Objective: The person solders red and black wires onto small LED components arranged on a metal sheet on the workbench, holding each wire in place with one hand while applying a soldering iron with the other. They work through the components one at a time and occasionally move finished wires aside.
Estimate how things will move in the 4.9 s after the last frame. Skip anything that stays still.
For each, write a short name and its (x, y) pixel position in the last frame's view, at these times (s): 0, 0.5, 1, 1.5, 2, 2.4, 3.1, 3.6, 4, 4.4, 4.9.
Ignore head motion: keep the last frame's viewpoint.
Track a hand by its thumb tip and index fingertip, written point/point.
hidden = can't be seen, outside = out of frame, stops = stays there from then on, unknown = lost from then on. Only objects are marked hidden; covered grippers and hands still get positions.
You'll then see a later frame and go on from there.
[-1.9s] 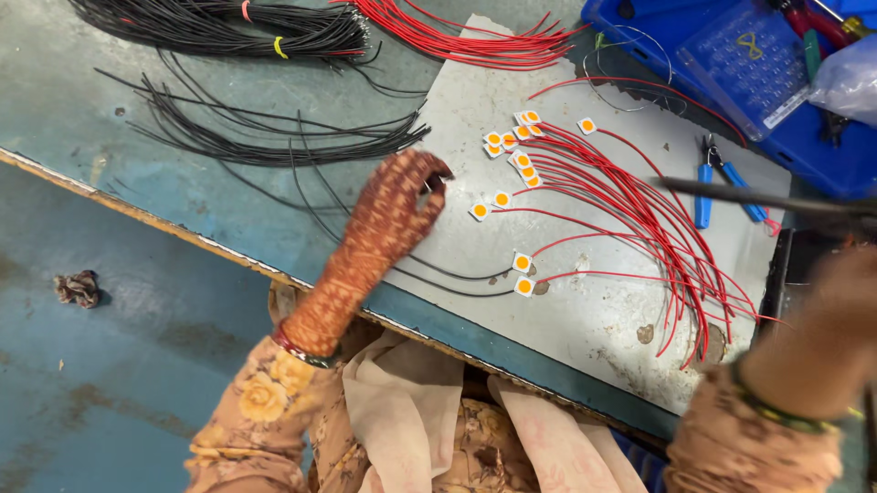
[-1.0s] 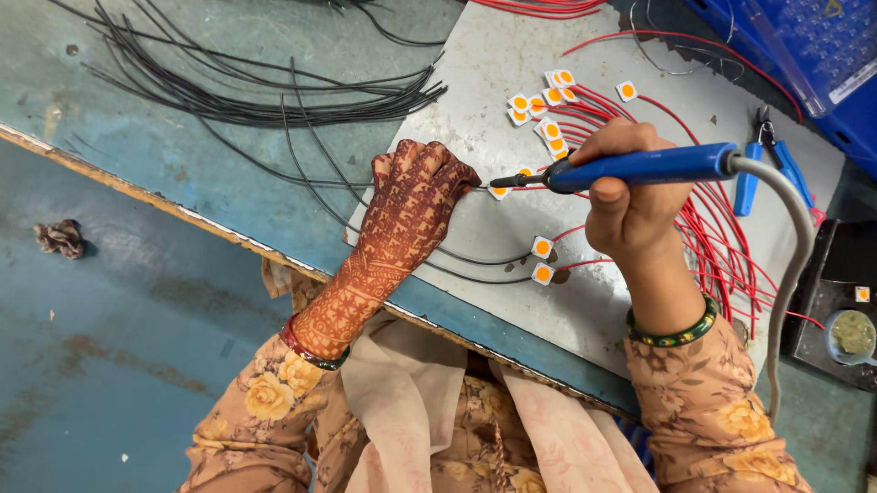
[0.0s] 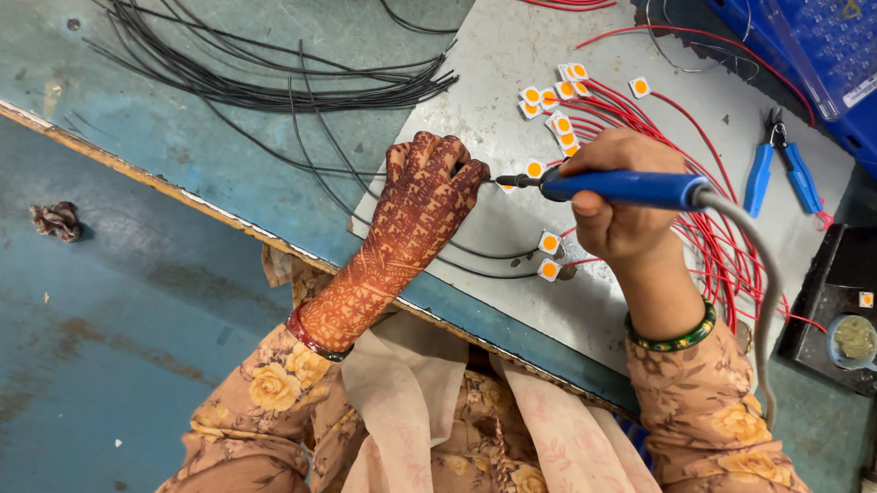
blue soldering iron: (610, 188) (643, 180) (703, 232) (707, 218) (723, 213) (763, 215) (687, 230) (666, 237) (673, 238) (672, 239) (680, 245)
LED chip with red wire: (508, 183) (464, 181) (480, 245) (601, 262) stops
LED chip with red wire: (534, 170) (534, 170) (534, 170) (475, 188) (606, 250) stops
black wire: (343, 171) (265, 171) (314, 205) (347, 207) (347, 207) (347, 207) hidden hidden hidden hidden hidden
black wire: hidden hidden hidden hidden hidden (385, 78) (383, 202) (410, 206) (420, 208) (426, 209) (435, 211)
left hand: (472, 193)/(476, 172) (416, 192)/(420, 169) (442, 237)/(445, 207) (457, 195)/(466, 177) (388, 77)/(379, 59) (387, 81)/(389, 66) (449, 253)/(484, 226) (470, 255)/(505, 228) (479, 255)/(515, 228) (483, 256)/(521, 228) (492, 256)/(528, 228)
right hand: (572, 200)/(574, 170) (670, 223)/(683, 150) (747, 268)/(733, 220) (772, 257)/(735, 217) (789, 252)/(761, 207) (857, 261)/(807, 219) (678, 265)/(675, 202) (647, 260)/(626, 214) (650, 258)/(631, 216) (647, 257)/(631, 218) (653, 262)/(639, 222)

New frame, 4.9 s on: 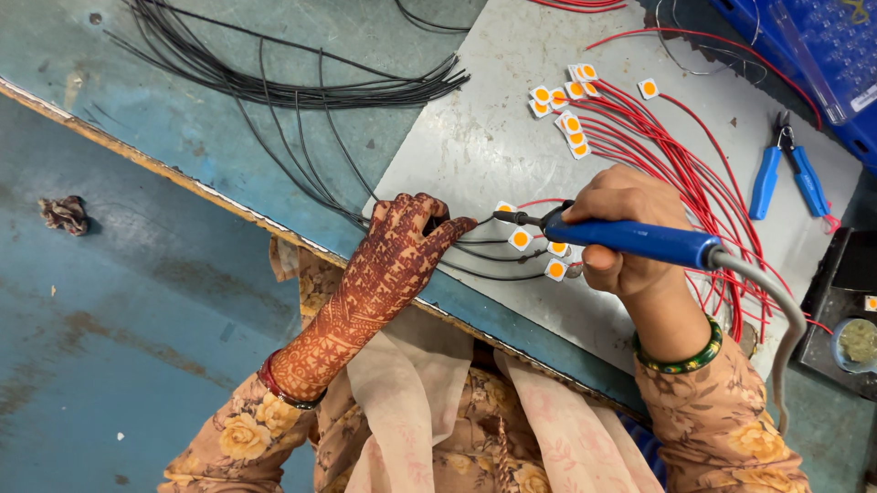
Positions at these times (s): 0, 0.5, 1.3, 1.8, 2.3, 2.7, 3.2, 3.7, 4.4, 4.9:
blue soldering iron: (614, 236) (626, 240) (732, 249) (839, 285) (837, 284) (816, 273) (839, 253) (812, 255) (798, 258) (801, 262)
LED chip with red wire: hidden hidden hidden hidden hidden hidden hidden (520, 201) (520, 201) (524, 178)
black wire: (373, 194) (382, 197) (380, 190) (401, 217) hidden hidden hidden hidden hidden hidden
black wire: hidden hidden hidden hidden hidden hidden hidden hidden (394, 199) (390, 181)
left hand: (436, 246)/(473, 218) (446, 248)/(483, 220) (460, 240)/(488, 206) (582, 260)/(582, 203) (550, 242)/(577, 202) (443, 161)/(453, 142) (522, 180)/(555, 170) (392, 95)/(389, 72) (486, 233)/(511, 214) (501, 195)/(510, 179)
right hand: (580, 253)/(577, 210) (596, 261)/(591, 212) (719, 287)/(729, 221) outside outside/(859, 297) outside/(840, 283) outside/(868, 255) (875, 299)/(842, 251) (872, 302)/(831, 255) (876, 307)/(829, 261)

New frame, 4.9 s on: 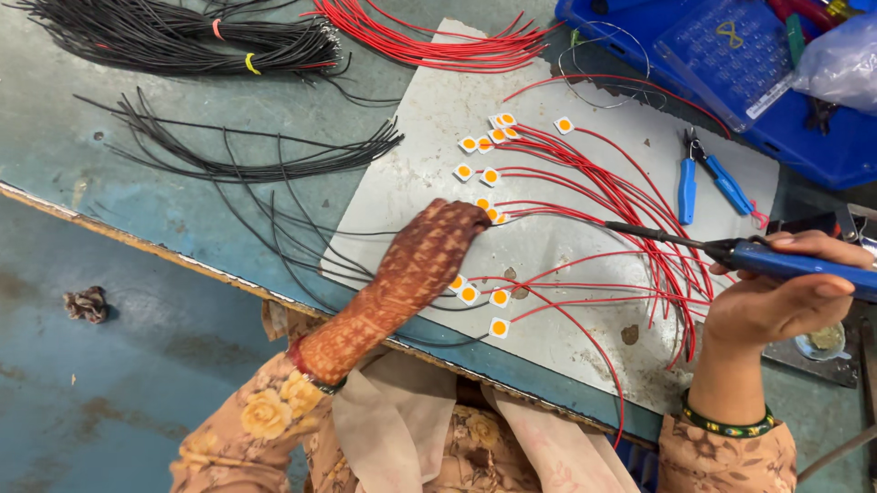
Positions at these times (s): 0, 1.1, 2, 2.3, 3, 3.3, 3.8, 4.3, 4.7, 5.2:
blue soldering iron: (767, 260) (755, 249) (602, 259) (602, 261) (600, 263) (601, 265) (586, 297) (620, 284) (665, 272) (812, 209)
LED chip with red wire: (491, 215) (508, 257) stops
black wire: (367, 233) (360, 260) (370, 268) (371, 268) (373, 270) (375, 270) (377, 270) (381, 270) (380, 270) hidden
left hand: (472, 233)/(478, 217) (465, 279)/(469, 263) (467, 288)/(476, 265) (468, 287)/(476, 265) (469, 286)/(478, 265) (470, 285)/(477, 265) (473, 298)/(489, 266) (475, 296)/(493, 264) (480, 295)/(495, 261) (508, 214)/(516, 182)
right hand: (844, 294)/(796, 256) (851, 290)/(802, 234) (586, 281)/(577, 244) (586, 283)/(576, 246) (584, 287)/(579, 246) (583, 289)/(576, 247) (563, 321)/(560, 271) (594, 309)/(587, 257) (645, 304)/(634, 243) outside/(831, 212)

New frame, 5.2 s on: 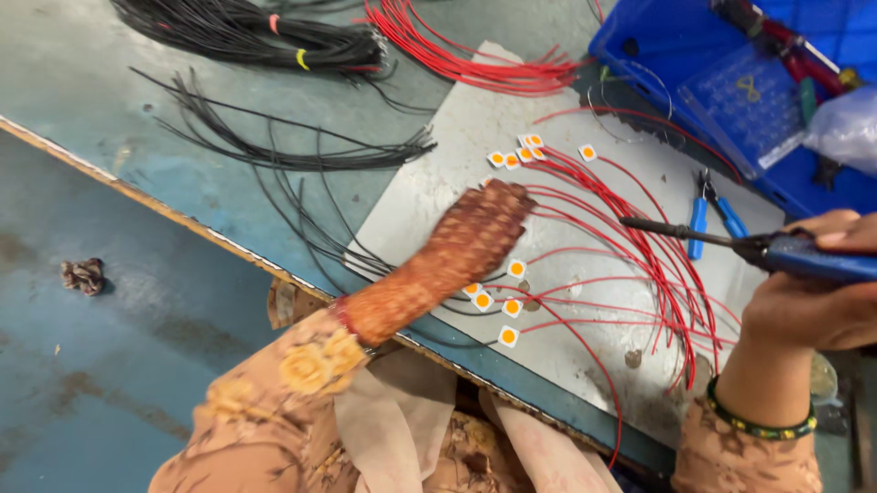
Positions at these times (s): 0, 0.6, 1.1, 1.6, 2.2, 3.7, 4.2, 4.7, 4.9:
blue soldering iron: (802, 256) (803, 250) (780, 258) (691, 253) (795, 226) hidden hidden hidden hidden
black wire: hidden hidden (416, 187) (369, 213) (377, 221) (363, 207) stops
left hand: (514, 231)/(525, 201) (402, 144)/(394, 124) (430, 191)/(428, 175) (465, 248)/(469, 234) (460, 253)/(460, 239) (449, 222)/(448, 190) outside outside outside
right hand: outside/(819, 261) outside/(822, 254) (869, 306)/(801, 261) (692, 289)/(684, 230) (872, 262)/(821, 211) unknown

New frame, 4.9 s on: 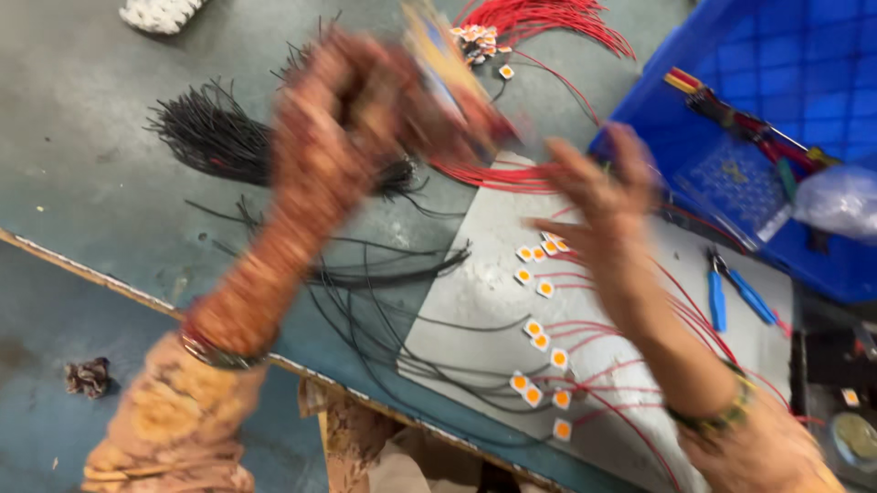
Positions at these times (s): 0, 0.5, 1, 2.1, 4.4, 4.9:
multicoloured cloth rag: (452, 96) (641, 221) (510, 215) (469, 244) (271, 220) (237, 223)
loose bunch of black wires: (349, 278) (349, 278) (325, 272) (332, 275) stops
left hand: (391, 94)/(384, 88) (414, 314)/(415, 272) (372, 292)/(372, 273) (419, 269)/(423, 253) (343, 237)/(345, 199) (456, 343)/(462, 318)
right hand: (620, 208)/(618, 126) (675, 210)/(681, 165) (528, 211)/(536, 170) (489, 248)/(446, 228) outside unknown

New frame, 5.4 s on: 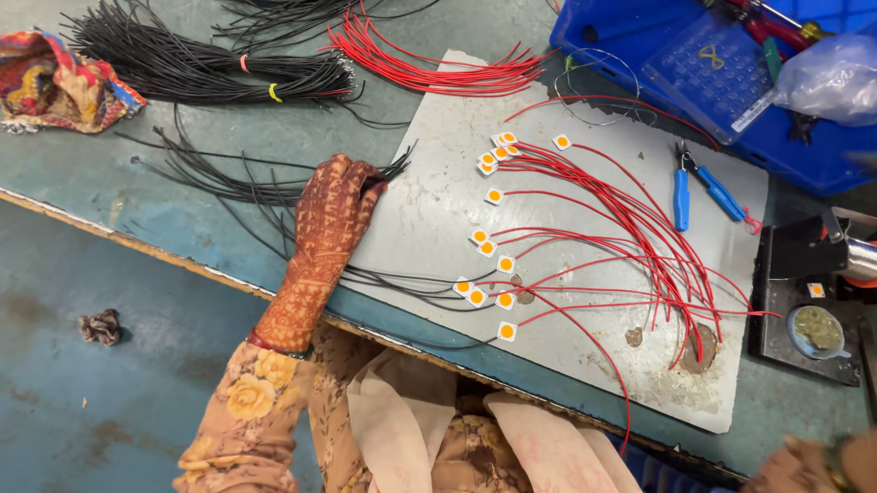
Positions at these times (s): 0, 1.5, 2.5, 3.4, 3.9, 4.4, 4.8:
blue soldering iron: hidden (673, 224) (605, 251) (597, 252) (582, 261) (575, 262) (649, 242)
loose bunch of black wires: (274, 192) (295, 187) stops
left hand: (383, 187)/(374, 176) (437, 230)/(434, 210) (448, 280)/(465, 255) (452, 278)/(469, 255) stops
right hand: outside (674, 250)/(673, 202) (583, 266)/(587, 242) (569, 268)/(579, 240) (544, 279)/(558, 250) (540, 276)/(555, 250) (623, 261)/(632, 216)

